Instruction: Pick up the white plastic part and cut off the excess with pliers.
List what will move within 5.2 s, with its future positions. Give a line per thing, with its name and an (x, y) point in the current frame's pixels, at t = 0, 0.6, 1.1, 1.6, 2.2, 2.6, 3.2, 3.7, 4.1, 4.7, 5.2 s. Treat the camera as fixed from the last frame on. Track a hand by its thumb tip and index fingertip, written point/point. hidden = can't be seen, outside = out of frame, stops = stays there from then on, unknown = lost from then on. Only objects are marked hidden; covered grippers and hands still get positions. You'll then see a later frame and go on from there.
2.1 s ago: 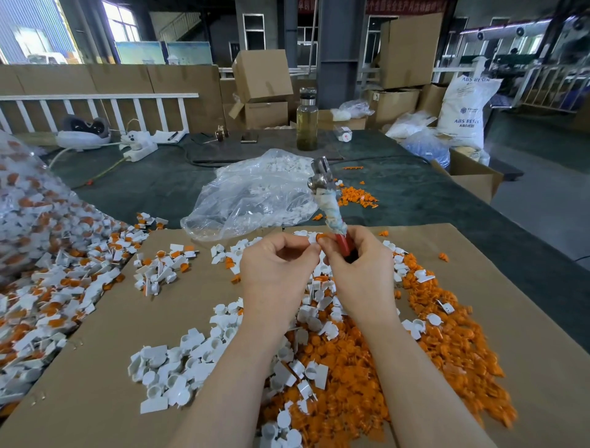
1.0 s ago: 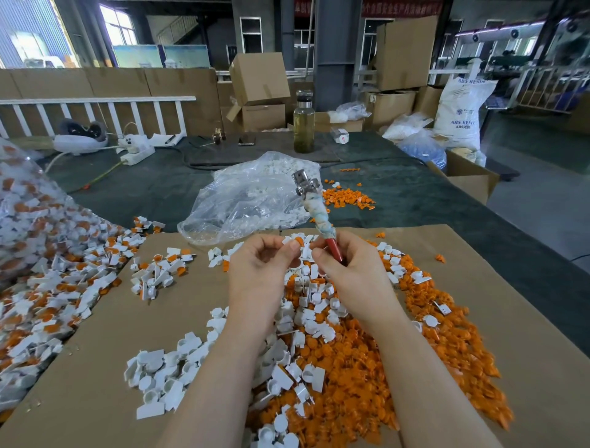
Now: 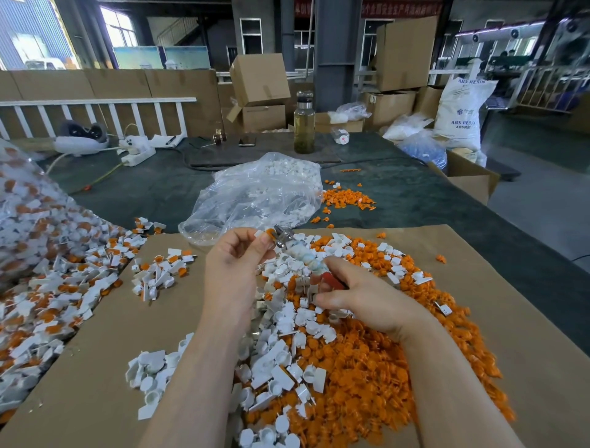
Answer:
red-handled taped pliers: (305, 257) (305, 257) (340, 234) (346, 251) (328, 269) (326, 268) (330, 248) (320, 228) (330, 221) (346, 208) (333, 212)
white plastic part: hidden hidden hidden hidden hidden (276, 281) (277, 287) (312, 262) (313, 259) (300, 244) (304, 245)
small orange plastic piece: hidden hidden hidden hidden hidden hidden hidden (321, 258) (320, 253) (318, 245) (315, 242)
left hand: (267, 237)/(265, 236) (269, 240)/(269, 239) (197, 262)/(205, 259) (198, 247)/(197, 246) (275, 274)/(281, 268) (274, 281)/(279, 273) (272, 282)/(282, 278) (317, 258)/(321, 261) (321, 259)/(322, 255) (308, 248)/(306, 238) (315, 252)/(306, 245)
right hand: (310, 295)/(315, 274) (324, 294)/(311, 266) (346, 262)/(347, 272) (364, 282)/(363, 285) (344, 290)/(352, 288) (347, 287)/(352, 286) (331, 270)/(340, 278) (319, 263)/(331, 272) (323, 249)/(327, 265) (323, 241)/(326, 240) (319, 239)/(325, 240)

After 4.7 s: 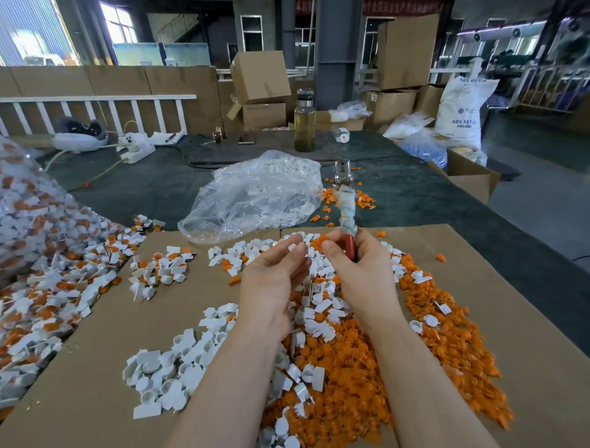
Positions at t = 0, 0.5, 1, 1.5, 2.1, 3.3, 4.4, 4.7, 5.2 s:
red-handled taped pliers: (347, 206) (333, 210) (338, 210) (332, 211) (324, 226) (309, 256) (340, 249) (329, 262) (321, 271)
white plastic part: (300, 242) (304, 243) (310, 240) (311, 240) (290, 239) (267, 234) hidden hidden hidden
small orange plastic piece: (318, 243) (315, 240) (319, 238) (319, 239) (299, 237) (275, 231) hidden hidden hidden
left hand: (308, 246)/(306, 236) (314, 250)/(306, 243) (319, 245)/(315, 238) (319, 243)/(314, 236) (297, 240)/(294, 236) (274, 237)/(271, 232) (175, 244)/(186, 244) (278, 266)/(278, 258) (306, 287)/(304, 285)
right hand: (323, 239)/(326, 239) (319, 237)/(325, 238) (321, 238)/(327, 236) (319, 239)/(324, 241) (318, 273)/(318, 264) (327, 298)/(319, 294) (350, 269)/(357, 276) (343, 277)/(351, 281) (341, 290)/(344, 290)

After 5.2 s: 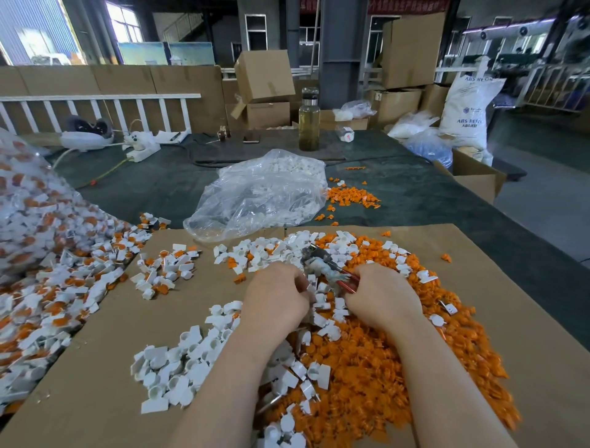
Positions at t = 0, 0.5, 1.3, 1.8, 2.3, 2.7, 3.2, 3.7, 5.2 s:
red-handled taped pliers: (326, 270) (352, 212) (343, 210) (337, 211) (325, 215) (329, 213) (324, 233) (314, 254) (341, 258)
white plastic part: (307, 289) (299, 247) (312, 244) (314, 241) (308, 245) (306, 245) (281, 236) (273, 231) hidden
small orange plastic piece: hidden (335, 251) (323, 240) (323, 240) (317, 244) (314, 244) (290, 234) (281, 230) hidden
left hand: (311, 286)/(309, 284) (310, 251)/(302, 249) (319, 248)/(312, 247) (320, 246)/(317, 244) (315, 245)/(310, 246) (310, 244)/(307, 246) (285, 238)/(283, 238) (277, 234)/(277, 233) (180, 249)/(179, 246)
right hand: (346, 289)/(349, 289) (339, 248)/(339, 253) (326, 239)/(331, 241) (323, 239)/(331, 232) (320, 247)/(323, 254) (321, 244)/(324, 260) (320, 275)/(319, 269) (318, 298)/(319, 288) (355, 275)/(358, 275)

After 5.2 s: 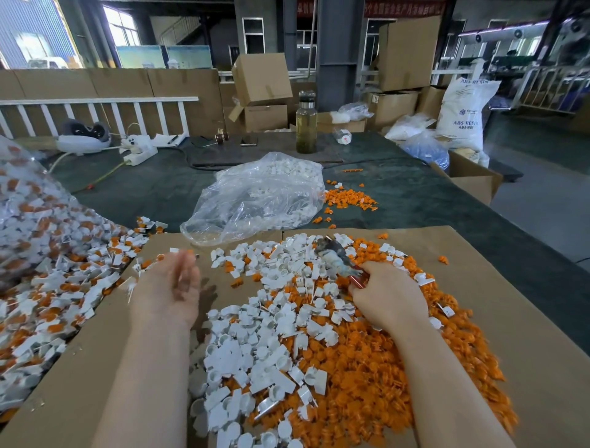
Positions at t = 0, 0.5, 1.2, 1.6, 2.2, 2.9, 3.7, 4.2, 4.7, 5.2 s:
red-handled taped pliers: (338, 261) (331, 267) (344, 217) (328, 220) (328, 216) (327, 216) (332, 212) (326, 212) (317, 242) (305, 255)
white plastic part: hidden hidden (287, 247) (290, 253) (305, 252) (316, 242) (298, 240) (304, 239) (274, 232) (267, 232)
small orange plastic piece: hidden hidden hidden (324, 251) (319, 246) (314, 243) (308, 241) (312, 239) (284, 231) (276, 231)
left hand: (176, 254)/(176, 250) (267, 288)/(259, 290) (283, 263)/(293, 238) (299, 252)/(298, 245) (293, 246)/(300, 245) (319, 244)/(322, 239) (304, 241)/(302, 239) (305, 239)/(306, 238) (277, 234)/(277, 232) (271, 234)/(271, 231)
right hand: (352, 278)/(355, 278) (347, 282)/(352, 279) (333, 247)/(337, 240) (322, 253)/(325, 241) (318, 249)/(321, 240) (321, 244)/(327, 234) (322, 243)/(321, 240) (314, 240)/(316, 245) (310, 280)/(316, 273) (319, 298)/(310, 288)

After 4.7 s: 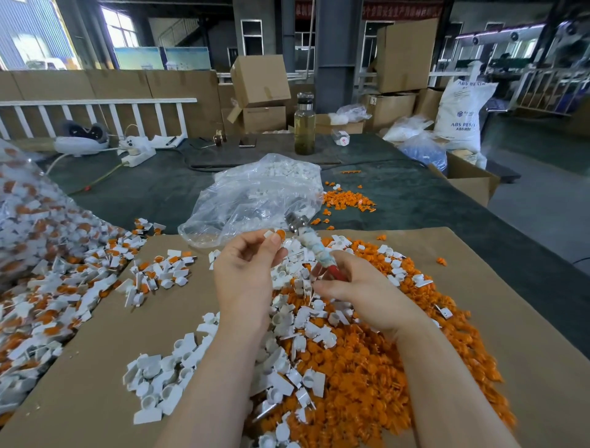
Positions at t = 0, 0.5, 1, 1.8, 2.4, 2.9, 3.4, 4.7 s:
red-handled taped pliers: (313, 245) (302, 258) (297, 260) (341, 244) (330, 266) (327, 266) (335, 243) (338, 217)
white plastic part: hidden hidden hidden hidden hidden hidden (279, 286) (304, 249)
left hand: (274, 237)/(274, 234) (268, 237)/(268, 233) (263, 240)/(262, 239) (142, 271)/(146, 269) (217, 252)/(215, 247) (274, 284)/(280, 278) (282, 287)/(288, 266) (312, 252)/(310, 252)
right hand: (307, 282)/(313, 276) (316, 300)/(307, 291) (311, 296)/(311, 295) (361, 268)/(358, 255) (355, 279)/(349, 260) (350, 279)/(350, 273) (328, 266)/(343, 276) (318, 242)/(324, 246)

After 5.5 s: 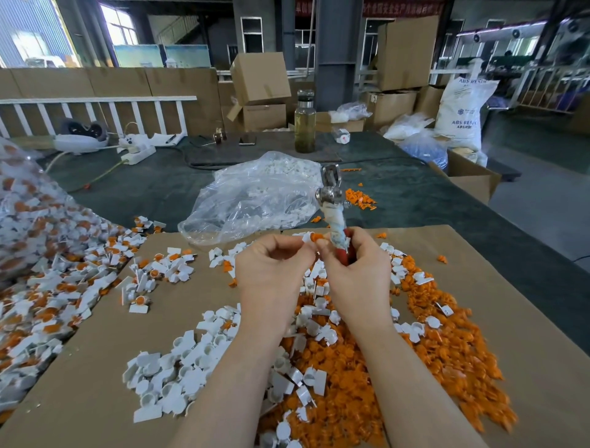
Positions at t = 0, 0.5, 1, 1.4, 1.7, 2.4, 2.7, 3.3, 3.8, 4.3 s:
red-handled taped pliers: (335, 214) (334, 212) (323, 216) (325, 230) (315, 249) (311, 257) (308, 257) (349, 243) (352, 259) (340, 263)
white plastic part: (307, 239) (309, 239) (300, 238) (280, 235) (272, 232) (271, 234) (271, 236) hidden hidden hidden
small orange plastic piece: (316, 237) (318, 237) (310, 239) (290, 234) (281, 231) (279, 233) (279, 235) hidden hidden hidden
left hand: (312, 244)/(308, 242) (314, 244)/(311, 242) (306, 243)/(302, 242) (286, 235)/(283, 236) (278, 234)/(276, 232) (278, 236)/(278, 236) (278, 237)/(278, 237) (157, 278)/(165, 269) (233, 250)/(230, 246) (305, 291)/(300, 290)
right hand: (317, 238)/(324, 242) (317, 238)/(324, 242) (310, 242)/(312, 243) (314, 266)/(314, 264) (312, 289)/(311, 281) (318, 292)/(309, 287) (319, 291)/(311, 288) (355, 266)/(356, 278) (367, 282)/(374, 287) (354, 281)/(358, 276)

